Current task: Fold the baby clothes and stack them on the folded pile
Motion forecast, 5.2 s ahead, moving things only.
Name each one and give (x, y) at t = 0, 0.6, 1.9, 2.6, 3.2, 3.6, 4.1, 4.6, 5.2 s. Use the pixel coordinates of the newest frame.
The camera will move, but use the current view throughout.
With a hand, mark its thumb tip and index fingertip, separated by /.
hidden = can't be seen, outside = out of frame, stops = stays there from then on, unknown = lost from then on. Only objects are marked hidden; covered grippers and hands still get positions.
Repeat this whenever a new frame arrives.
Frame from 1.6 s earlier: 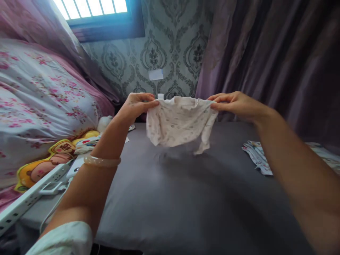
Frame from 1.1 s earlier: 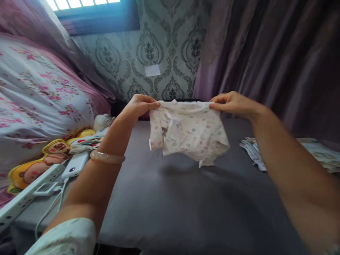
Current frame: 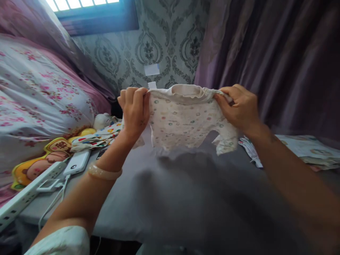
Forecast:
white patterned baby shirt: (183, 118) (177, 169) (176, 153) (176, 154) (177, 153) (180, 152) (178, 151) stops
left hand: (149, 95)/(148, 94) (151, 129)/(151, 133) (161, 131)/(160, 133) (167, 131)/(166, 132) (166, 130)/(166, 129) (188, 136)/(191, 135) (192, 138)/(194, 136) stops
right hand: (217, 96)/(216, 95) (195, 129)/(195, 130) (188, 132)/(190, 133) (182, 131)/(182, 131) (191, 129)/(192, 127) (208, 149)/(213, 152) (204, 145)/(206, 145) (223, 134)/(219, 132) (233, 148)/(229, 149)

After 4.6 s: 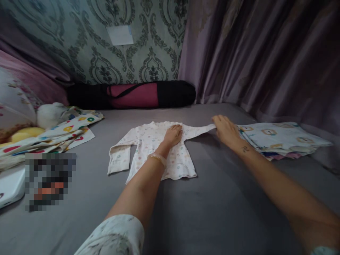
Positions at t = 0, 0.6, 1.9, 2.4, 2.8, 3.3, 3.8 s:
left hand: (181, 131)/(182, 127) (183, 132)/(183, 127) (185, 133)/(183, 127) (186, 134)/(183, 127) (186, 133)/(182, 128) (150, 140)/(149, 133) (117, 156)/(111, 157)
right hand: (217, 126)/(211, 123) (224, 140)/(220, 141) (196, 131)/(193, 127) (193, 134)/(198, 129) (213, 138)/(218, 134) (167, 132)/(168, 127) (158, 128)/(163, 122)

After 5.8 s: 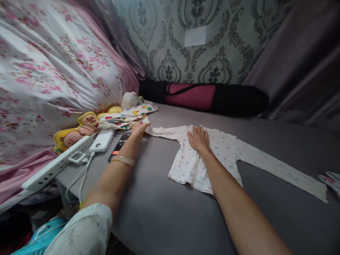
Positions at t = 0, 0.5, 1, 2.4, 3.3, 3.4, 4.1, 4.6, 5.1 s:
left hand: (151, 125)/(148, 125) (146, 124)/(145, 123) (173, 128)/(174, 127) (176, 154)/(169, 157) (176, 164)/(171, 159) (175, 165)/(170, 161) (179, 145)/(174, 150) (181, 143)/(177, 146) (179, 141)/(177, 142)
right hand: (190, 132)/(194, 127) (185, 133)/(192, 127) (186, 133)/(192, 127) (248, 170)/(244, 175) (245, 193)/(245, 189) (245, 195)/(244, 189) (247, 168)/(247, 169) (241, 161)/(238, 160) (249, 161)/(241, 160)

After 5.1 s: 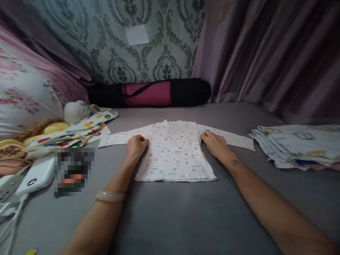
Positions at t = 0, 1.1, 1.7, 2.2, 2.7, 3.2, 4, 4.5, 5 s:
left hand: (146, 140)/(146, 142) (150, 139)/(151, 138) (149, 141)/(152, 139) (148, 144)/(150, 141) (171, 148)/(167, 140) (166, 148)/(157, 139) (169, 177)/(166, 155) (178, 155)/(171, 144) (173, 153)/(168, 144)
right hand: (206, 139)/(202, 140) (202, 138)/(200, 137) (198, 138)/(196, 138) (203, 142)/(200, 141) (182, 147)/(184, 137) (181, 151)/(184, 140) (181, 175)/(173, 164) (175, 137)/(178, 129) (171, 130)/(174, 123)

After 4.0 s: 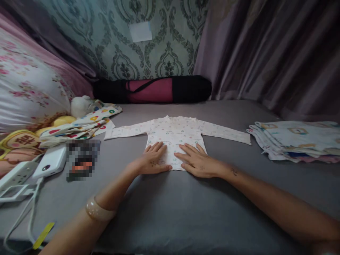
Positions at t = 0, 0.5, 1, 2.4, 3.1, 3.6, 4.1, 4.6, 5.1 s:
white patterned baby shirt: (175, 140) (175, 140) (175, 140) (175, 140) (175, 140) (176, 141) (178, 141) (184, 141) (186, 139)
left hand: (170, 166)/(168, 147) (179, 147)/(172, 137) (174, 145)/(170, 137) (174, 145)/(165, 137) (192, 165)/(196, 154) (196, 144)/(197, 146) (199, 130)/(198, 123) (202, 131)/(197, 121) (204, 135)/(199, 123)
right hand: (182, 164)/(175, 154) (176, 130)/(179, 124) (173, 124)/(175, 118) (180, 123)/(188, 119) (191, 127)/(193, 122) (239, 135)/(235, 130) (237, 132)/(235, 131) (239, 108)/(238, 106) (223, 102)/(223, 100)

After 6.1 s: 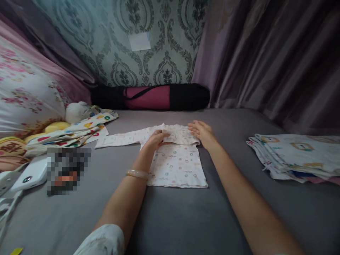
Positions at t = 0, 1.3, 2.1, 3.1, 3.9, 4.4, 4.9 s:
left hand: (172, 134)/(170, 132) (153, 129)/(150, 125) (167, 135)/(162, 130) (151, 129)/(149, 128) (144, 130)/(142, 130) (117, 134)/(111, 131) (110, 139)/(98, 140)
right hand: (195, 121)/(191, 122) (191, 138)/(191, 131) (181, 135)/(187, 129) (177, 131)/(182, 126) (156, 136)/(158, 129) (146, 137)/(150, 130) (146, 138)/(150, 131)

